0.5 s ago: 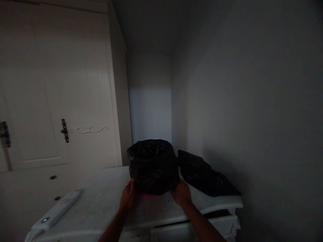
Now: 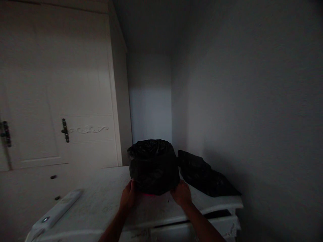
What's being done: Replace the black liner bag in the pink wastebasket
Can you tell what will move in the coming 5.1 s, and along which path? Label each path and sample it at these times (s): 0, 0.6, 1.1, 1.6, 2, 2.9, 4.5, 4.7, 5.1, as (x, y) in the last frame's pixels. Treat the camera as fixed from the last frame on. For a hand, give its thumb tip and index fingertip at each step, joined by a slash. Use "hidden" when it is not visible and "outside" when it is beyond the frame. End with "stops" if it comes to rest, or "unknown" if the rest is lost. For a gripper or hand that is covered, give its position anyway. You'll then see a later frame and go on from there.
large black plastic bag: (154, 166) (154, 166) (150, 162) (149, 155) (146, 149) (144, 149) (102, 161) (102, 169) (108, 175)
small black plastic bag: (205, 176) (205, 176) (205, 176) (205, 176) (205, 176) (205, 176) (205, 176) (205, 176) (198, 171)
left hand: (134, 179)/(139, 181) (132, 179)/(137, 177) (136, 184)/(129, 173) (136, 176)/(135, 166) (134, 171)/(133, 164) (140, 155)/(142, 157) (100, 184)/(105, 174) (100, 194)/(106, 186) (110, 191)/(117, 188)
right hand: (173, 188)/(172, 185) (174, 187)/(173, 185) (174, 183)/(171, 175) (171, 175)/(172, 163) (171, 164)/(167, 153) (174, 145)/(169, 146) (155, 134)/(155, 134) (179, 140)/(179, 141) (199, 173)/(197, 163)

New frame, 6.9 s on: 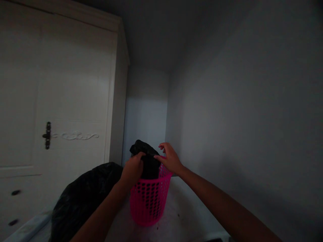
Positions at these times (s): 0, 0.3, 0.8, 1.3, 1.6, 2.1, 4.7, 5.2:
small black plastic bag: (148, 168) (149, 172) (151, 173) (152, 175) (153, 177) (152, 174) hidden (149, 176)
left hand: (140, 160)/(146, 155) (138, 155)/(145, 152) (148, 157)/(146, 155) (143, 154)/(146, 154) (153, 161)/(154, 158) (140, 154)/(139, 149) unknown
right hand: (154, 158)/(156, 149) (157, 163)/(156, 163) (163, 158)/(157, 157) (162, 163)/(162, 167) (164, 163)/(157, 161) (163, 160)/(161, 157) unknown

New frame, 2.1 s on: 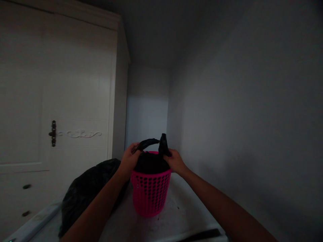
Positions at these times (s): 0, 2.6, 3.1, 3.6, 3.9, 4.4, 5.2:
small black plastic bag: (151, 165) hidden (150, 174) (152, 177) stops

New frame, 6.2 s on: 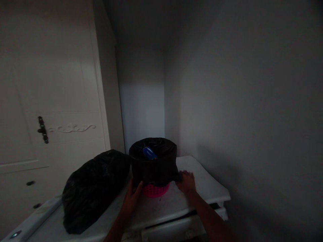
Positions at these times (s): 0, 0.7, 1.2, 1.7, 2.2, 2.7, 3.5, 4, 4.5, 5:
left hand: (142, 180)/(137, 175) (141, 180)/(136, 175) (141, 180)/(137, 174) (140, 180)/(136, 175) (140, 180)/(136, 175) (141, 180)/(136, 175) (140, 180)/(136, 175) (137, 179)/(134, 174) (132, 183)/(127, 176) (130, 179)/(126, 169)
right hand: (177, 179)/(179, 175) (177, 179)/(179, 169) (178, 179)/(178, 174) (178, 179)/(178, 175) (178, 179)/(178, 171) (177, 179)/(178, 170) (177, 178)/(177, 175) (178, 179)/(178, 172) (179, 172)/(175, 169) (176, 160)/(176, 148)

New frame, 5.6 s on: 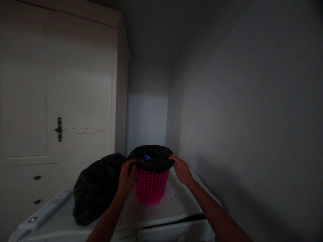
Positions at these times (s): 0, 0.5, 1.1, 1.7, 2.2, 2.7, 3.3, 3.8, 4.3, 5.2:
small black plastic bag: (150, 161) (150, 160) (151, 160) (152, 160) (152, 158) (152, 157) (151, 154) (153, 150) (153, 156) (155, 154)
left hand: (135, 165)/(136, 161) (135, 160)/(137, 163) (138, 155)/(136, 159) (136, 154)/(138, 155) (134, 149)/(128, 147) (137, 150)/(137, 148) (136, 147)/(136, 146) (135, 131)/(136, 129) (149, 150)/(146, 136) (150, 157)/(148, 152)
right hand: (174, 162)/(167, 159) (173, 160)/(167, 159) (171, 164)/(164, 158) (171, 164)/(167, 163) (175, 148)/(174, 150) (166, 141)/(164, 143) (170, 138)/(162, 137) (179, 161)/(172, 153) (156, 148)/(152, 145) (169, 140)/(165, 136)

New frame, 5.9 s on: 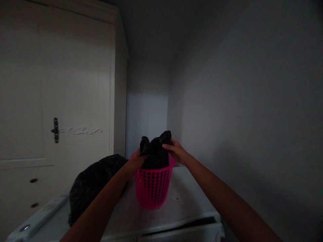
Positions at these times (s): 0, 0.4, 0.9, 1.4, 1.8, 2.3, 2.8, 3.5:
left hand: (152, 155)/(151, 148) (147, 150)/(147, 147) (153, 151)/(151, 144) (143, 135)/(152, 144) (160, 149)/(154, 140) unknown
right hand: (161, 146)/(159, 142) (160, 144)/(160, 142) (152, 149)/(153, 146) (152, 137)/(151, 148) (150, 143)/(151, 141) (152, 163)/(150, 149) (156, 144)/(156, 147) (150, 149)/(148, 149)

